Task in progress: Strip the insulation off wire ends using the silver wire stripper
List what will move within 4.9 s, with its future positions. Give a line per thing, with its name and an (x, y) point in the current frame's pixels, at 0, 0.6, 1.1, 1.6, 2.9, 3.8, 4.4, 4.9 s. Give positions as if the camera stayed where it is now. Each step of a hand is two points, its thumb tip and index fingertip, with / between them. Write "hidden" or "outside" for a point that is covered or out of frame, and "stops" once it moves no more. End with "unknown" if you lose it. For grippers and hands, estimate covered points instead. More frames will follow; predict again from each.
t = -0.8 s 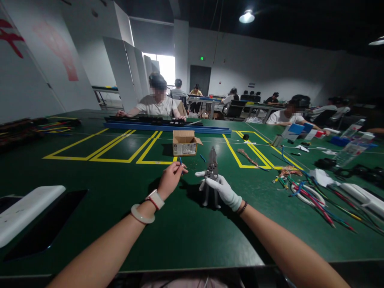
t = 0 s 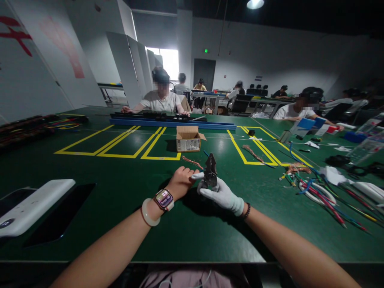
silver wire stripper: (211, 174) (221, 163) (223, 161) (220, 164) (216, 166) stops
short blue wire with frayed copper end: (193, 163) (193, 162) (200, 164) (204, 170) stops
left hand: (194, 177)/(197, 175) (194, 167)/(196, 170) (194, 168)/(198, 168) (195, 171)/(201, 169) stops
right hand: (202, 191)/(195, 178) (217, 169)/(213, 159) (228, 164)/(224, 152) (233, 166)/(225, 149) (231, 167)/(222, 152) (230, 166)/(222, 154) (233, 165)/(224, 151) (230, 165)/(223, 155)

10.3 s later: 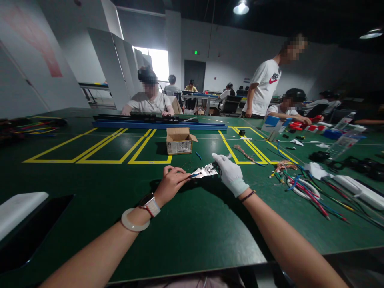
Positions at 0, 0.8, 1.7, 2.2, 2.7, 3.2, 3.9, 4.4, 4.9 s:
right hand: (223, 167)/(213, 155) (220, 165)/(213, 159) (220, 170)/(216, 166) (220, 166)/(213, 156) (224, 167)/(214, 153) (220, 166)/(214, 160) (219, 169)/(214, 164) (223, 168)/(211, 154) (220, 168)/(211, 158)

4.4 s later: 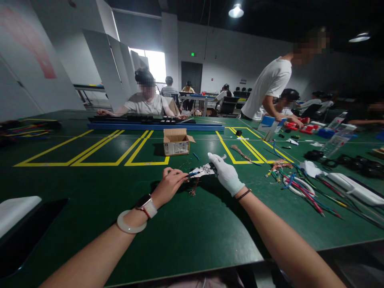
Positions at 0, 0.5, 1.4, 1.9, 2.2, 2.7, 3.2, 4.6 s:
right hand: (220, 168)/(209, 154) (217, 168)/(209, 158) (217, 169)/(208, 156) (216, 168)/(208, 157) (215, 166)/(211, 163) (219, 169)/(209, 155) (216, 169)/(206, 159) (217, 167)/(208, 158)

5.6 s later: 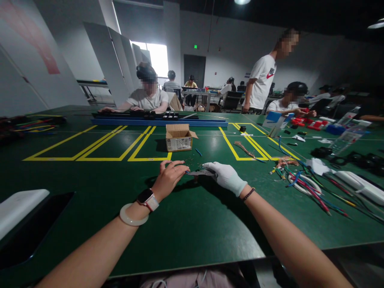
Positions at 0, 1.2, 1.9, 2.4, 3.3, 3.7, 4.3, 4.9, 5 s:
silver wire stripper: (205, 172) (228, 152) (222, 153) (223, 158) (208, 165) (208, 166) stops
short blue wire with frayed copper end: (193, 172) (181, 154) (180, 165) (181, 164) (188, 172) (187, 172) (189, 168) (195, 164) (194, 164)
left hand: (184, 172)/(191, 171) (180, 162)/(183, 164) (183, 166)/(185, 166) (185, 167)/(185, 169) (193, 176)/(189, 179) (195, 176)/(190, 180) (195, 176)/(194, 177) (196, 177)/(200, 175) (197, 177)/(201, 176)
right hand: (213, 173)/(204, 167) (219, 158)/(215, 151) (213, 160)/(210, 156) (213, 164)/(211, 159) (222, 164)/(218, 150) (221, 167)/(218, 151) (217, 169)/(215, 165) (208, 177)/(213, 180) (208, 177)/(214, 181)

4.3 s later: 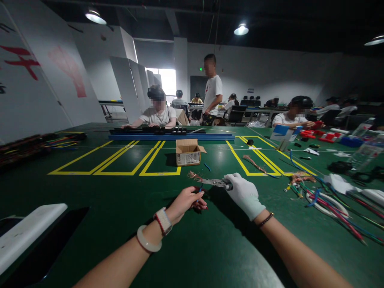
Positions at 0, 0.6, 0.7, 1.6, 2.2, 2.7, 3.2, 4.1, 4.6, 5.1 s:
silver wire stripper: (220, 183) (220, 185) (219, 184) (224, 184) (228, 176) (214, 220) (186, 278) (183, 283) stops
short blue wire with frayed copper end: (200, 184) (206, 180) (206, 180) (208, 182) (200, 177) hidden hidden (217, 196) stops
left hand: (207, 192)/(205, 194) (208, 194)/(211, 192) (209, 194)/(212, 193) (207, 191)/(210, 192) (197, 182)/(201, 187) (202, 199)/(204, 197) unknown
right hand: (228, 185)/(225, 181) (220, 194)/(224, 197) (220, 194)/(226, 198) (230, 188)/(224, 181) (242, 181)/(233, 164) (217, 209)/(209, 199) (191, 264)/(178, 247) (188, 283)/(178, 258) (188, 283)/(177, 255) (187, 278)/(177, 254)

